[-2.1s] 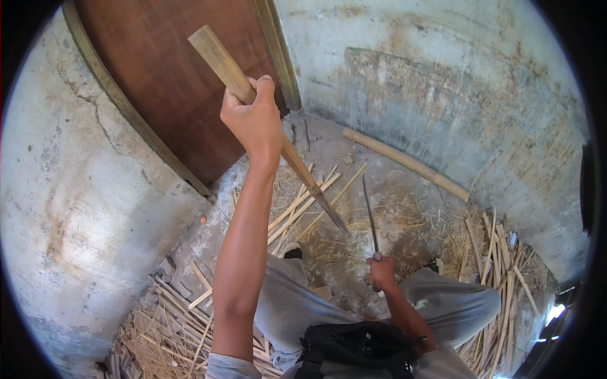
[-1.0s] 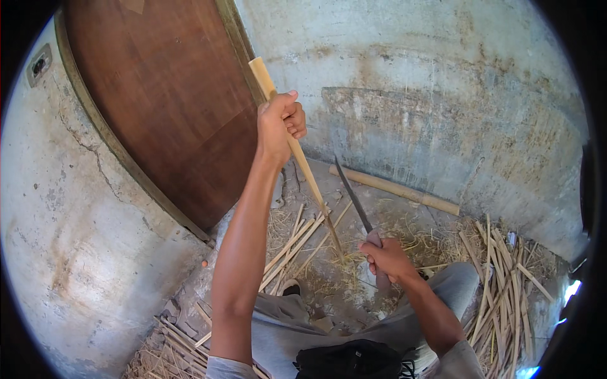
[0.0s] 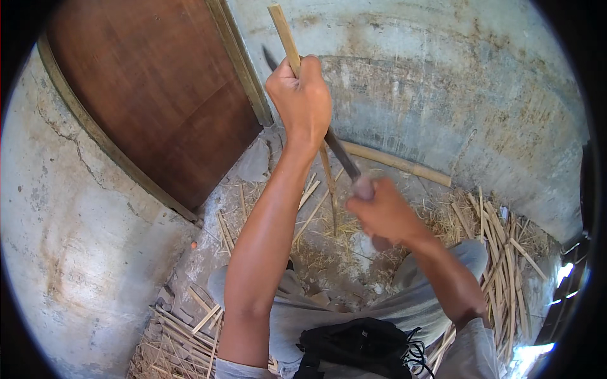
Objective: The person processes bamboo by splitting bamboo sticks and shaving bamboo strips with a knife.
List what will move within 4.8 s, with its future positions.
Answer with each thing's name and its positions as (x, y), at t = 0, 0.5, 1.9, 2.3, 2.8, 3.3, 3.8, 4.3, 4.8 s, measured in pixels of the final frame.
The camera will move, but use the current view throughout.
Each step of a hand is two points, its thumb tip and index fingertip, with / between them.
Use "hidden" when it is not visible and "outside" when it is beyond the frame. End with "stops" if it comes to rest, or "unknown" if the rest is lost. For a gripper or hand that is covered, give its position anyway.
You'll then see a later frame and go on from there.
machete with wooden handle: (341, 154) (335, 153) (338, 201) (327, 155) (337, 219) (322, 213) (316, 207) (324, 221) (327, 238)
tan bamboo strip with dark middle node: (328, 172) (321, 171) (317, 174) (317, 177) (312, 172) (301, 176) (292, 174) (295, 181) (295, 191)
left hand: (309, 60)/(311, 81) (304, 63)/(306, 85) (299, 63)/(300, 85) (296, 67)/(298, 87) (288, 68)/(284, 92) (240, 79)/(235, 102) (237, 84)/(233, 104) (234, 87)/(229, 107) (208, 100)/(204, 125)
right hand: (349, 206)/(359, 215) (344, 204)/(356, 214) (348, 247)/(357, 253) (340, 211)/(352, 215) (344, 252)/(355, 263) (332, 241)/(339, 254) (332, 241)/(334, 260) (339, 250)/(349, 263) (334, 265)/(341, 267)

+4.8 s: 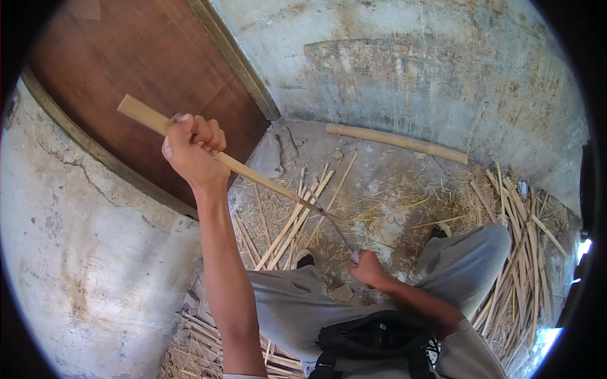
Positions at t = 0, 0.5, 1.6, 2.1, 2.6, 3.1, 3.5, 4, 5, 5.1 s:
machete with wooden handle: (340, 233) (359, 243) (437, 131) (426, 148) (417, 156) (401, 171) (384, 197) (351, 217) (358, 210) (368, 217)
tan bamboo strip with dark middle node: (291, 196) (288, 194) (257, 189) (268, 190) (274, 214) (260, 236) (276, 198) (276, 191) (264, 203) (263, 204)
left hand: (185, 116)/(187, 142) (174, 131)/(177, 158) (141, 253)/(148, 255) (152, 252)/(159, 254) (170, 229)/(176, 233) (134, 231)/(143, 243) (179, 116)/(181, 133) (179, 94)/(182, 118) (139, 133)/(154, 153) (139, 134)/(152, 153)
right hand: (350, 260)/(357, 261) (363, 270)/(367, 270) (427, 161)/(431, 171) (427, 185)/(433, 193) (421, 184)/(427, 193) (405, 202)/(412, 208) (395, 221)/(405, 221) (372, 249)/(378, 245) (361, 248)/(369, 253) (365, 255)/(371, 259)

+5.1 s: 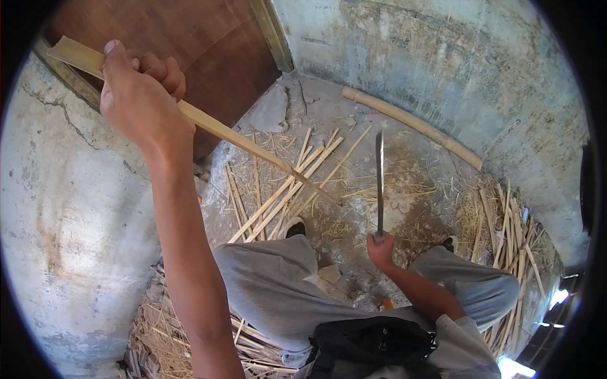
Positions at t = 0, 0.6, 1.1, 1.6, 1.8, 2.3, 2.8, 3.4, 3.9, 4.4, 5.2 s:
machete with wooden handle: (380, 199) (359, 209) (359, 232) (368, 161) (361, 234) (358, 199) (359, 231) (374, 209) (364, 223) (364, 236) (387, 202)
tan bamboo strip with dark middle node: (289, 171) (300, 177) (293, 179) (289, 186) (301, 178) (294, 183) (291, 184) (299, 179) (319, 174) (306, 177) (224, 188)
left hand: (120, 43)/(133, 72) (129, 38)/(148, 78) (126, 49)/(137, 93) (120, 61)/(128, 101) (131, 45)/(141, 90) (130, 57)/(138, 102) (139, 45)/(150, 90) (143, 32)/(153, 75) (166, 15)/(172, 60) (144, 39)/(148, 82) (32, 187)/(45, 200)
right hand: (368, 238)/(373, 245) (366, 246)/(372, 254) (368, 262)/(373, 263) (362, 216)/(368, 223) (368, 262)/(374, 262) (362, 237)/(366, 243) (370, 265)/(373, 269) (362, 241)/(365, 246) (367, 249)/(370, 254) (371, 266)/(376, 267) (398, 232)/(405, 235)

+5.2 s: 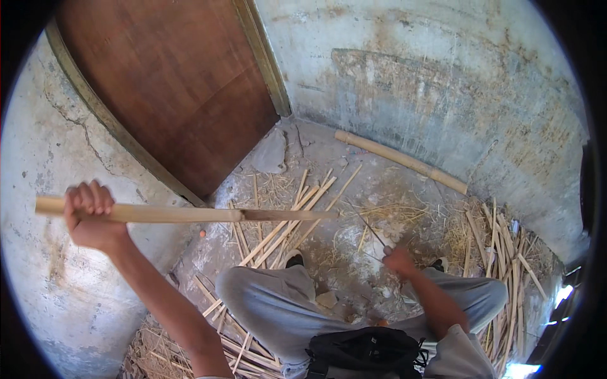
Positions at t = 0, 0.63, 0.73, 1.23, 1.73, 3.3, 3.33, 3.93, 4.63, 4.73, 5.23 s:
machete with wooden handle: (373, 231) (400, 201) (411, 205) (426, 226) (418, 228) (413, 232) (413, 232) (409, 231) (556, 242) (544, 269) hidden
tan bamboo strip with dark middle node: (235, 215) (283, 183) (294, 190) (298, 200) (296, 210) (255, 226) (253, 223) (274, 230) (261, 210) stops
left hand: (68, 194)/(81, 208) (155, 231)/(160, 232) (160, 228)/(165, 230) (158, 229)/(165, 231) (157, 226)/(166, 234) (126, 240)/(138, 242) (125, 240)/(136, 241) (138, 266)/(137, 274) (174, 221)/(180, 217) (173, 225)/(178, 221) (175, 227)/(180, 222)
right hand: (385, 256)/(392, 259) (406, 230)/(409, 246) (415, 226)/(417, 243) (425, 237)/(427, 250) (419, 241)/(423, 253) (414, 248)/(417, 257) (414, 248)/(417, 258) (410, 248)/(414, 258) (527, 263)/(521, 275) (514, 286)/(515, 291) (463, 316)/(468, 320)

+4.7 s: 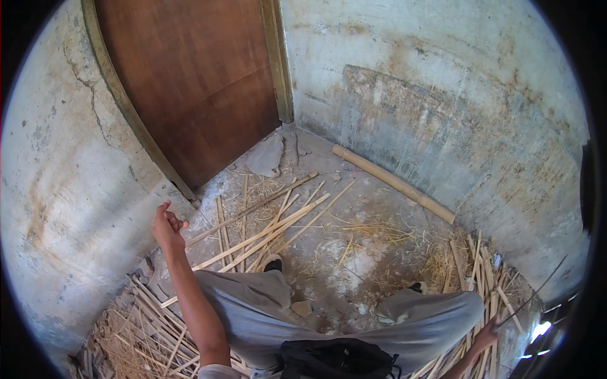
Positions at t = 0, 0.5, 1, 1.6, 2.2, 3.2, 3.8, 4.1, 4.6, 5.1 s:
machete with wooden handle: (524, 304) hidden hidden hidden hidden (513, 262) (457, 197) (407, 187) (397, 191) (398, 208)
green-backed bamboo strip with pale inside: hidden hidden hidden hidden hidden (461, 228) (373, 195) (314, 215) (262, 224) (279, 235)
left hand: (163, 205)/(170, 202) (165, 207)/(170, 204) (164, 209)/(170, 207) (167, 207)/(172, 205) (169, 206)/(174, 204) (171, 206)/(176, 204) (293, 223)/(288, 195) (288, 215)/(287, 194) (254, 224)/(254, 222) (261, 234)/(261, 230)
right hand: (492, 318)/(493, 324) (437, 343)/(442, 348) (440, 341)/(445, 345) (441, 342)/(447, 347) (444, 345)/(451, 349) (491, 312)/(499, 304) (462, 262)/(472, 253) (432, 253)/(444, 240) (413, 251)/(418, 244) (389, 255)/(395, 256)

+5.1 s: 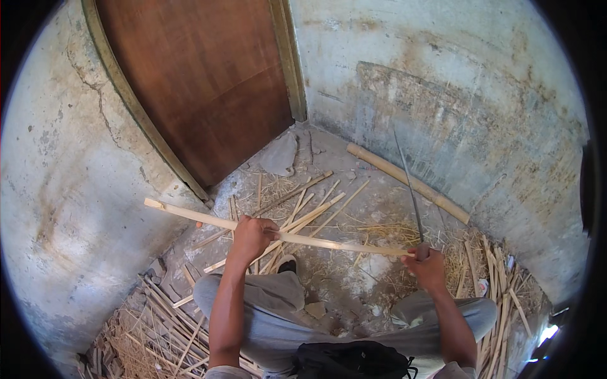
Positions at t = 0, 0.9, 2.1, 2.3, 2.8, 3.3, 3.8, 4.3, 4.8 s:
machete with wooden handle: (415, 208) (376, 217) (391, 207) (393, 208) (391, 209) (390, 211) (394, 206) (373, 214) (391, 221)
green-backed bamboo strip with pale inside: (294, 238) (333, 239) (343, 233) (345, 236) (346, 237) (345, 237) (340, 232) (307, 240) (307, 214)
left hand: (276, 236)/(275, 232) (318, 239)/(316, 222) (289, 230)/(288, 206) (289, 231)/(292, 213) (292, 230)/(292, 221) (288, 231)/(291, 219) (235, 202)/(247, 194) (210, 189)/(225, 215) (218, 107)/(229, 155)
right hand: (406, 257)/(412, 258) (388, 266)/(403, 267) (407, 257)/(421, 259) (407, 258)/(423, 259) (406, 259)/(420, 258) (403, 260)/(419, 260) (400, 260)/(417, 263) (388, 263)/(403, 264) (397, 268)/(403, 280)

